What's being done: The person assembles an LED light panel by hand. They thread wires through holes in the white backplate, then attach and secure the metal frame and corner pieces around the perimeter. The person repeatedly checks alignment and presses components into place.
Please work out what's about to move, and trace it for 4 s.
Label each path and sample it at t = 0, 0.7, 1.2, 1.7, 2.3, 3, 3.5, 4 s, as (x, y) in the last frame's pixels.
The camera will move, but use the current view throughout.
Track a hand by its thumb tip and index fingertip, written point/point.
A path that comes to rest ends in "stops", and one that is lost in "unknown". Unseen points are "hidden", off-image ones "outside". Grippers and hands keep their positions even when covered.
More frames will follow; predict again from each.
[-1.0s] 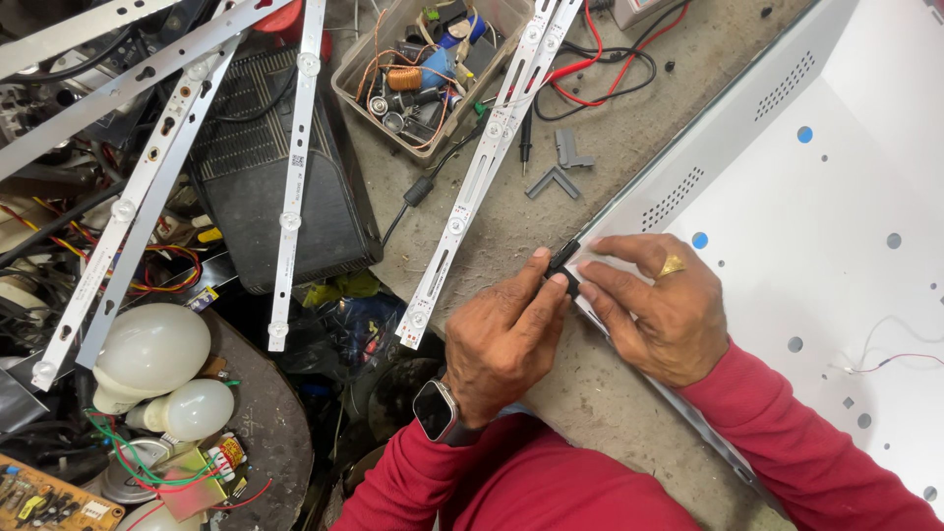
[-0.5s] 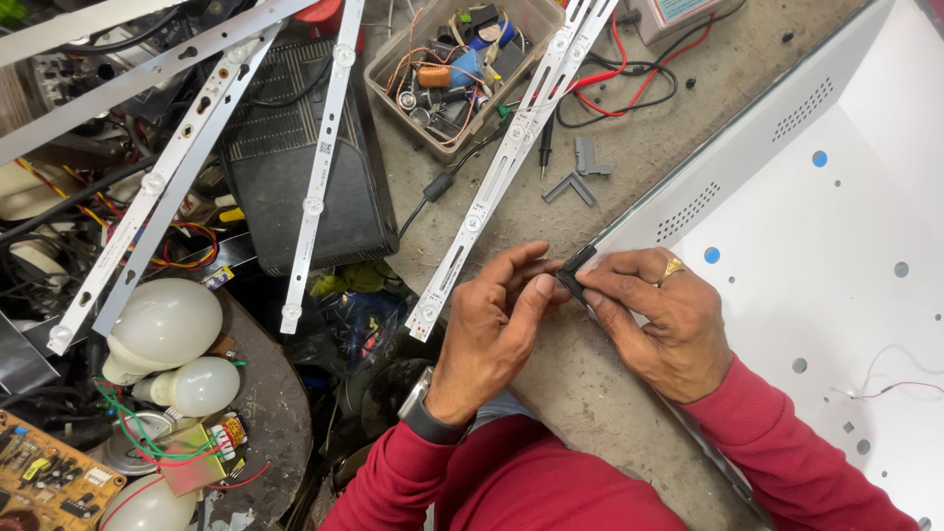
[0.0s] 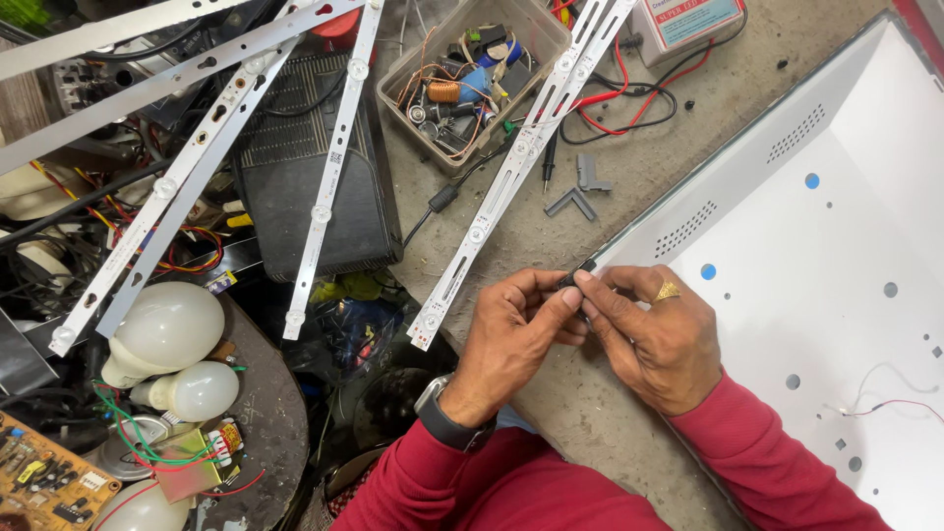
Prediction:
black L-shaped plastic corner piece: (577, 276) (576, 282) (570, 289) (566, 295) (565, 296) (554, 295) (529, 281) (529, 281)
left hand: (571, 289)/(581, 282) (570, 293)/(580, 279) (574, 299)/(582, 281) (588, 330)/(578, 277) (584, 338)/(569, 269) (569, 334)/(543, 258) (524, 288)/(494, 227) unknown
right hand: (589, 303)/(577, 271) (598, 336)/(593, 311) (618, 363)/(623, 343) (601, 368)/(606, 354) (597, 379)/(600, 374) (599, 475)/(672, 437) outside outside

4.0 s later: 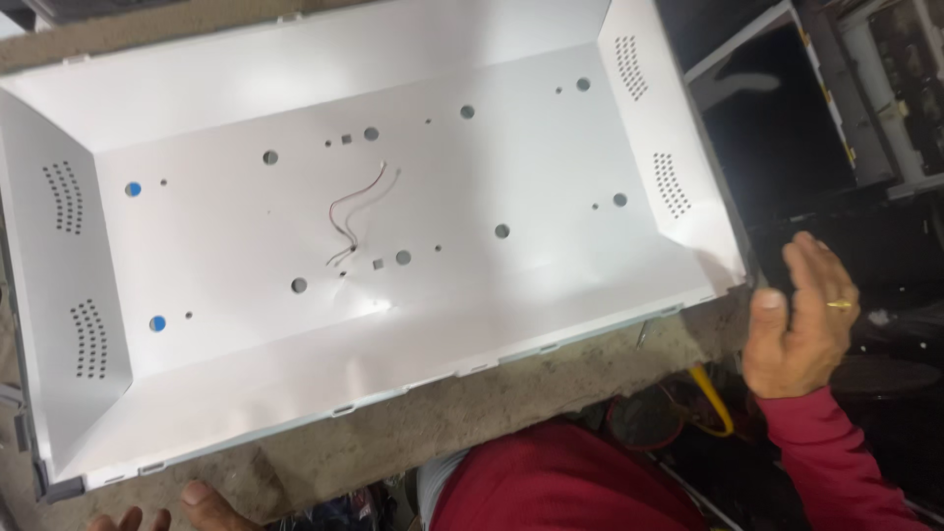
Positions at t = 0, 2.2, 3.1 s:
right hand: (758, 300)/(782, 260) (523, 202)/(539, 161) (331, 60)/(337, 18)

